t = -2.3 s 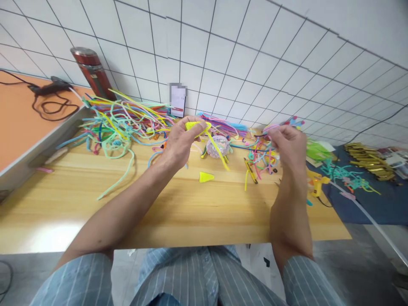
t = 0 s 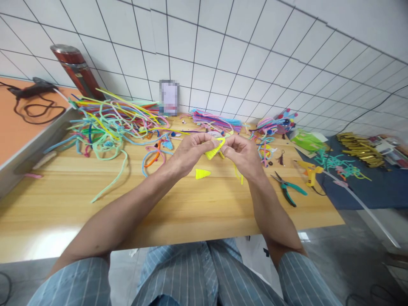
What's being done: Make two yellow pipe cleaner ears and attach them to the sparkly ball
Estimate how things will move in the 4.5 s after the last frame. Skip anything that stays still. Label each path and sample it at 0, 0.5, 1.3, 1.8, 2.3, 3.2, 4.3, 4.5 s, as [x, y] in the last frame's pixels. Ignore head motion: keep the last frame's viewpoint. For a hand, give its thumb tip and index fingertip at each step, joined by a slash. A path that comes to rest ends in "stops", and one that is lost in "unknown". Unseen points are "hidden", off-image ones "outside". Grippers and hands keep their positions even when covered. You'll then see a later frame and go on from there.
yellow pipe cleaner ear: [215, 149] [218, 145] [213, 146] [206, 141] [205, 143] [214, 146] [217, 147] [216, 148]
left hand: [224, 141]/[215, 149] [218, 154]/[224, 142] [227, 150]/[221, 150] [217, 142]/[214, 145] [221, 139]/[215, 145] [231, 145]/[220, 149] [228, 149]/[219, 149] [227, 152]/[220, 153]
right hand: [220, 148]/[224, 151] [221, 145]/[224, 149] [220, 140]/[223, 143] [218, 147]/[213, 146] [217, 149]/[211, 149] [224, 152]/[223, 157] stops

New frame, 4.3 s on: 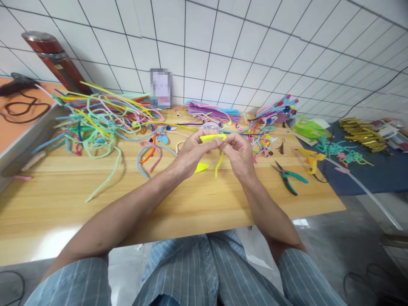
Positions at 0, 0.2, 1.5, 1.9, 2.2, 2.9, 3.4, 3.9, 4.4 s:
yellow pipe cleaner ear: [213, 138] [212, 139] [214, 145] [219, 145] [217, 147] [213, 145] [211, 144] [208, 138] [208, 139]
left hand: [225, 138]/[216, 140] [224, 141]/[217, 143] [223, 141]/[215, 146] [220, 154]/[225, 140] [213, 150]/[222, 142] [221, 151]/[216, 152] [221, 149]/[214, 152] [217, 141]/[215, 144] [221, 140]/[216, 144]
right hand: [216, 141]/[224, 147] [216, 143]/[224, 149] [220, 148]/[222, 150] [224, 147]/[225, 150] [222, 148]/[223, 152] [221, 140]/[224, 141] [221, 144]/[224, 146] [217, 151]/[217, 149] [215, 151]/[215, 148]

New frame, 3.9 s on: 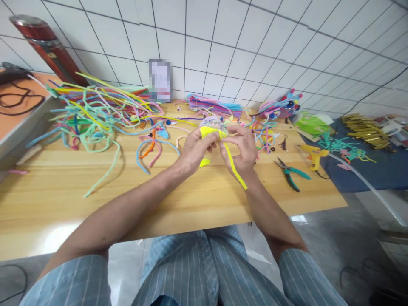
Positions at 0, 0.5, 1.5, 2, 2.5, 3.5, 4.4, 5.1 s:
yellow pipe cleaner ear: [210, 132] [210, 132] [212, 134] [220, 143] [211, 139] [217, 147] [211, 138] [211, 140]
left hand: [219, 135]/[217, 137] [224, 133]/[219, 137] [225, 132]/[219, 137] [219, 145]/[226, 136] [218, 137]/[219, 138] [227, 148]/[221, 147] [217, 128]/[212, 133] [221, 128]/[213, 136]
right hand: [219, 145]/[219, 143] [218, 145]/[217, 142] [221, 136]/[225, 144] [225, 138]/[227, 145] [227, 132]/[227, 140] [224, 134]/[226, 141] [220, 142]/[215, 139] [221, 143]/[217, 140]

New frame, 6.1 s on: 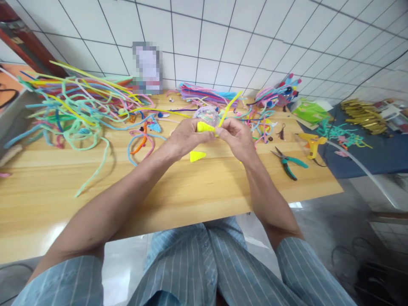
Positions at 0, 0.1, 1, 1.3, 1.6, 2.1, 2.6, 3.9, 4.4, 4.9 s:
left hand: [216, 137]/[212, 136] [215, 137]/[212, 136] [216, 131]/[212, 133] [214, 122]/[210, 126] [215, 120]/[208, 126] [215, 124]/[210, 127] [218, 133]/[215, 133] unknown
right hand: [213, 128]/[220, 134] [215, 128]/[219, 132] [215, 128]/[215, 131] [215, 129]/[211, 128] [214, 131]/[210, 129] [214, 132]/[213, 129] [214, 133]/[218, 135] [215, 131]/[212, 132] [216, 130]/[213, 128] [216, 132]/[215, 131]

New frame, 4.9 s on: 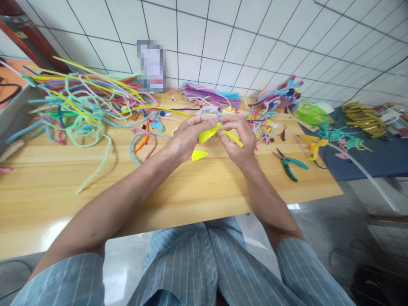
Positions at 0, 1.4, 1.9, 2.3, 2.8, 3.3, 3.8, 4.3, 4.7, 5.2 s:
yellow pipe cleaner ear: [208, 133] [209, 131] [210, 137] [209, 134] [206, 129] [207, 130] [205, 126] [218, 139] [219, 134] [219, 128]
left hand: [220, 123]/[213, 127] [223, 137]/[218, 141] [228, 136]/[216, 141] [224, 139]/[216, 140] [220, 127]/[215, 132] [219, 120]/[213, 127] [220, 114]/[212, 120] [230, 126]/[221, 127] [219, 124]/[213, 124] [223, 122]/[216, 122]
right hand: [220, 131]/[219, 130] [220, 126]/[227, 133] [220, 128]/[226, 134] [219, 129]/[224, 134] [222, 129]/[219, 130] [220, 129]/[216, 129] [219, 127]/[221, 124] [226, 122]/[224, 127] [229, 123]/[234, 119] [225, 130]/[220, 118]

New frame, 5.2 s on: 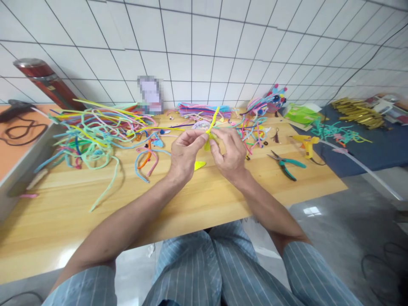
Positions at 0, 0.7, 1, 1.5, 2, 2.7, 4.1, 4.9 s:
yellow pipe cleaner ear: [208, 140] [210, 140] [211, 139] [211, 140] [211, 141] [212, 145] [217, 149] [216, 150]
left hand: [209, 134]/[204, 135] [214, 135]/[206, 135] [213, 135]/[207, 136] [216, 138]/[208, 138] [215, 140]/[209, 140] [219, 141]/[210, 139] [216, 145]/[210, 143] [209, 141]/[206, 146]
right hand: [213, 141]/[207, 132] [215, 139]/[207, 130] [215, 139]/[212, 133] [214, 139]/[211, 135] [213, 139]/[211, 138] [214, 137]/[213, 139] [210, 141]/[212, 143] [214, 137]/[214, 136]

